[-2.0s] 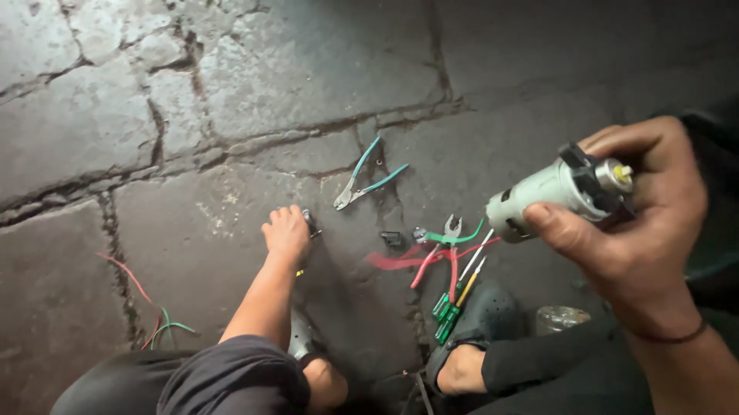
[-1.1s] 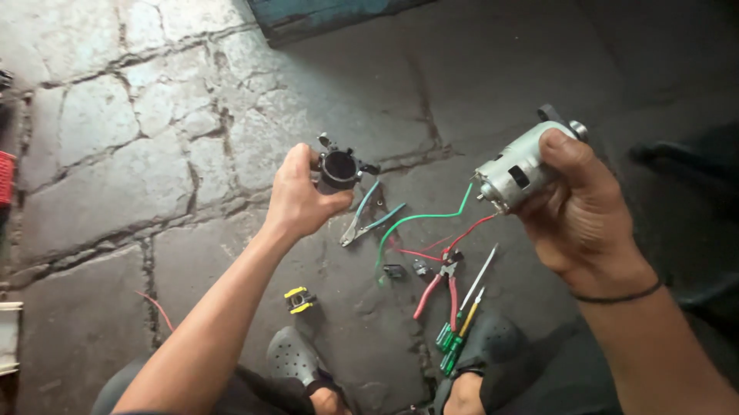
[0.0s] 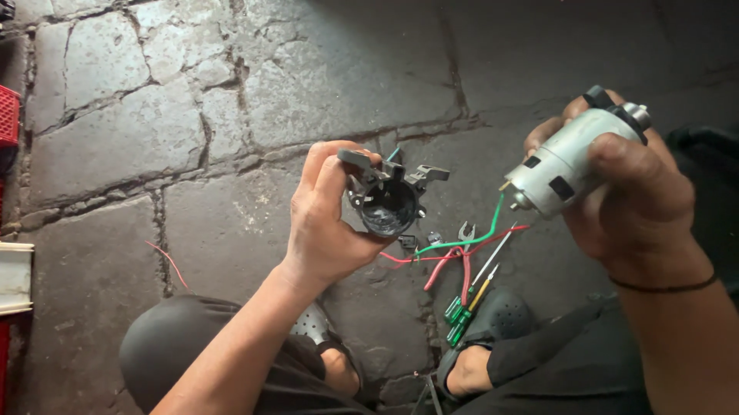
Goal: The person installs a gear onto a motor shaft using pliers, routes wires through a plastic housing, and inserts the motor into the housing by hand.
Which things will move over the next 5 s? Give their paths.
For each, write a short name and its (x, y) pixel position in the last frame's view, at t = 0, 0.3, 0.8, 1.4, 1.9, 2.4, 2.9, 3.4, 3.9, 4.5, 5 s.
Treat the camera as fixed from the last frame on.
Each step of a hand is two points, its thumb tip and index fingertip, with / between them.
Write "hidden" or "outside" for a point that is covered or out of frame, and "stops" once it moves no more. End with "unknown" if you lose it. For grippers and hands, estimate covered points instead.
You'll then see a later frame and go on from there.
silver DC motor with red and green wires: (572, 159) (561, 162) (559, 160) (557, 163) (560, 158) (559, 158) (559, 159) (549, 159) (497, 177) (467, 183) (480, 177)
black plastic motor housing: (387, 202) (377, 195) (397, 213) (410, 221) (354, 169) (347, 169) (349, 168) (348, 170) (402, 214) (388, 207) (387, 207)
left hand: (403, 208)/(373, 162) (411, 213)/(371, 152) (414, 230)/(387, 170) (422, 249)/(401, 185) (320, 146)/(379, 177) (309, 143)/(371, 173) (317, 145)/(376, 176) (383, 199)/(353, 156) (418, 246)/(401, 185) (390, 223)/(388, 173) (402, 232)/(381, 175)
right hand: (606, 146)/(574, 125) (569, 156)/(571, 129) (568, 154)/(576, 123) (567, 155)/(575, 117) (576, 150)/(575, 122) (570, 151)/(573, 126) (569, 147)/(571, 128) (560, 153)/(557, 129) (514, 188)/(502, 145) (483, 189)/(474, 151) (492, 179)/(491, 147)

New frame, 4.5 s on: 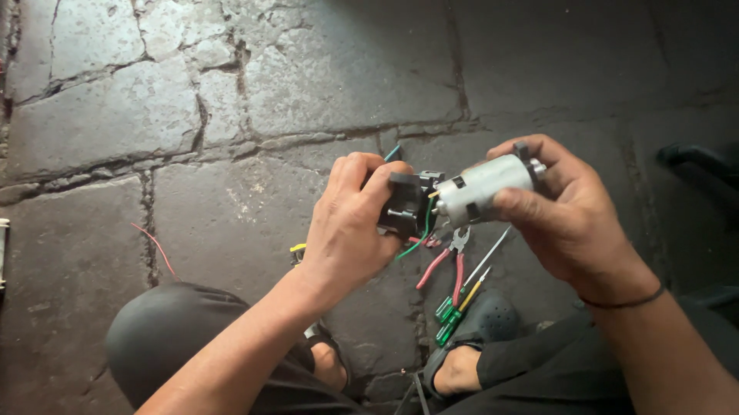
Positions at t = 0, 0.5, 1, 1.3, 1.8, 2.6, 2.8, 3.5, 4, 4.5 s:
silver DC motor with red and green wires: (487, 188) (501, 183) (495, 186) (513, 180) (520, 173) (509, 189) (518, 174) (525, 187) (503, 248) (492, 229)
black plastic motor housing: (404, 206) (404, 207) (401, 201) (370, 160) (363, 185) (286, 136) (285, 150) (302, 177) (307, 134) (396, 209)
left hand: (402, 223)/(406, 172) (413, 233)/(399, 174) (412, 224)/(389, 162) (380, 187)/(359, 127) (375, 208)/(407, 190) (278, 137)/(310, 117) (282, 144)/(296, 137) (290, 167)/(310, 162) (283, 140)/(337, 122) (376, 216)/(426, 203)
right hand: (505, 195)/(496, 156) (515, 186)/(513, 154) (506, 193)/(513, 153) (524, 185)/(519, 145) (517, 179)/(524, 145) (510, 192)/(507, 161) (518, 175)/(518, 145) (532, 182)/(524, 160) (474, 190)/(468, 212) (490, 164)/(464, 180)

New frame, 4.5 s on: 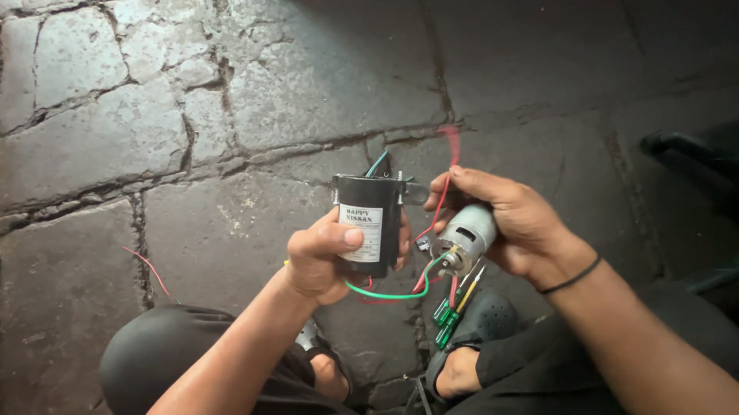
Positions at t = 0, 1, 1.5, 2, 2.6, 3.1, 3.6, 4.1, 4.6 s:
silver DC motor with red and green wires: (468, 234) (488, 317) (517, 326) (508, 310) (499, 304) (500, 305) (498, 296) (497, 276) (500, 279)
black plastic motor housing: (368, 224) (313, 165) (346, 171) (359, 182) (369, 191) (366, 187) (367, 186) (369, 190) (375, 198)
left hand: (348, 233)/(398, 214) (336, 167)/(327, 152) (361, 203)/(334, 136) (381, 216)/(350, 148) (387, 226)/(362, 159) (387, 222)/(360, 161) (387, 222)/(360, 161) (379, 221)/(358, 162) (363, 220)/(367, 165)
right hand: (459, 171)/(436, 188) (437, 285)/(423, 294) (464, 299)/(455, 310) (442, 252)/(432, 272) (440, 246)/(429, 266) (442, 249)/(430, 269) (440, 241)/(428, 261) (436, 233)/(428, 244) (426, 220)/(442, 239)

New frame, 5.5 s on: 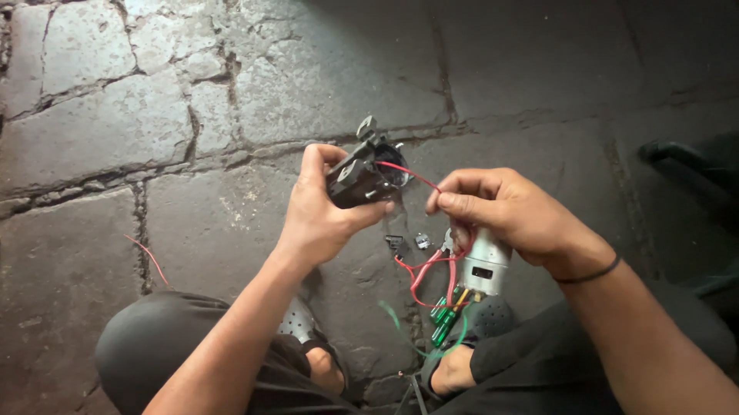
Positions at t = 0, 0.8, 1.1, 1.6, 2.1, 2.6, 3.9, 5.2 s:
silver DC motor with red and green wires: (486, 261) (482, 261) (470, 263) hidden hidden hidden hidden hidden
black plastic motor housing: (366, 174) (382, 203) (361, 212) (362, 200) (366, 201) (358, 198) (359, 208) (353, 202)
left hand: (392, 206)/(346, 160) (335, 190)/(382, 171) (333, 183)/(375, 172) (327, 182)/(346, 198) (333, 184)/(351, 200) (326, 184)/(343, 199) (341, 180)/(358, 185) (203, 130)/(207, 131)
right hand: (444, 202)/(431, 212) (449, 209)/(439, 206) (429, 221)/(429, 215) (421, 206)/(429, 201) (406, 184)/(414, 177) (409, 181)/(414, 174) (379, 196)/(399, 195) (387, 236)/(395, 223)

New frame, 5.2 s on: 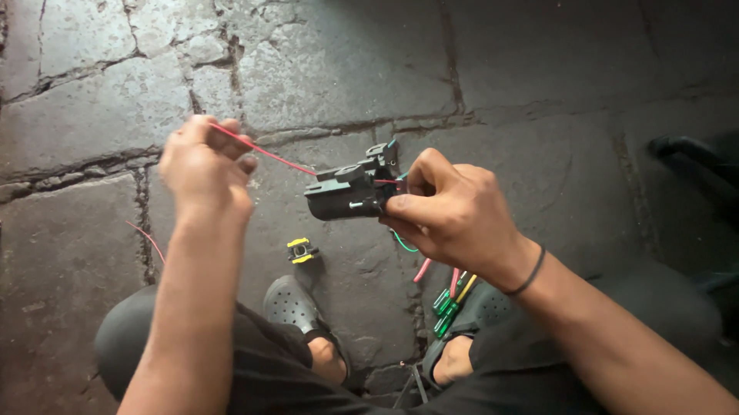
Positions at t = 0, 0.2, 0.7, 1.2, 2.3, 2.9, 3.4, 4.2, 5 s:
silver DC motor with red and green wires: hidden hidden hidden (447, 204) (578, 129) (550, 136) (521, 157) (535, 139) (546, 135)
black plastic motor housing: (351, 190) (354, 196) (369, 163) (362, 175) (360, 189) (364, 197) stops
left hand: (203, 117)/(207, 119) (135, 117)/(144, 120) (273, 142)/(324, 167) (335, 140)/(350, 151) (338, 157)/(349, 172) (343, 179)/(372, 185) (340, 177)/(372, 185) (342, 175)/(355, 177) (342, 179)/(361, 175)
right hand: (385, 225)/(393, 211) (395, 228)/(400, 212) (401, 192)/(409, 189) (400, 202)/(411, 182) (585, 55)/(566, 116) (555, 65)/(546, 121) (531, 85)/(531, 106) (552, 59)/(569, 103) (571, 47)/(582, 94)

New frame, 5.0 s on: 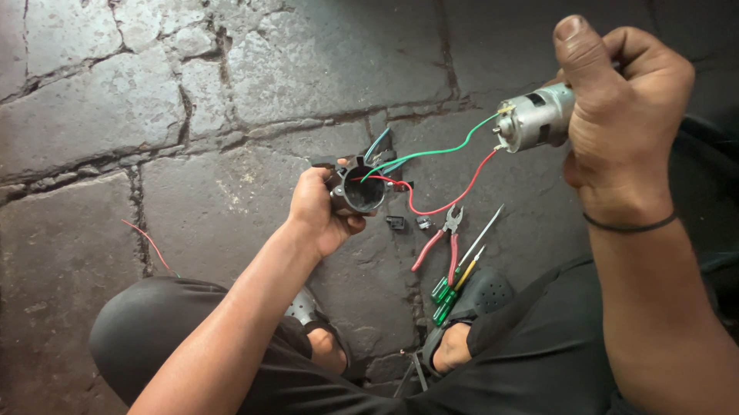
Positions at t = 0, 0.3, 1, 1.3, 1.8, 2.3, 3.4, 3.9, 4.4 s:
silver DC motor with red and green wires: (543, 118) (545, 115) (544, 102) (536, 106) (533, 113) (536, 117) (504, 154) (439, 234) (461, 212)
black plastic motor housing: (358, 190) (362, 192) (365, 195) (367, 195) (363, 191) (365, 190) (370, 192) (377, 175) (403, 159)
left hand: (336, 170)/(356, 165) (339, 173)/(361, 172) (343, 174)/(376, 186) (344, 174)/(375, 186) (344, 169)/(379, 181) (338, 172)/(381, 183) (346, 160)/(369, 173) (341, 141)/(360, 163) (354, 159)/(356, 155)
right hand: (569, 23)/(580, 73) (574, 18)/(582, 70) (576, 23)/(593, 70) (564, 41)/(586, 78) (562, 55)/(587, 84) (558, 83)/(590, 105) (484, 116)/(540, 128) (392, 197)/(403, 177) (426, 180)/(431, 154)

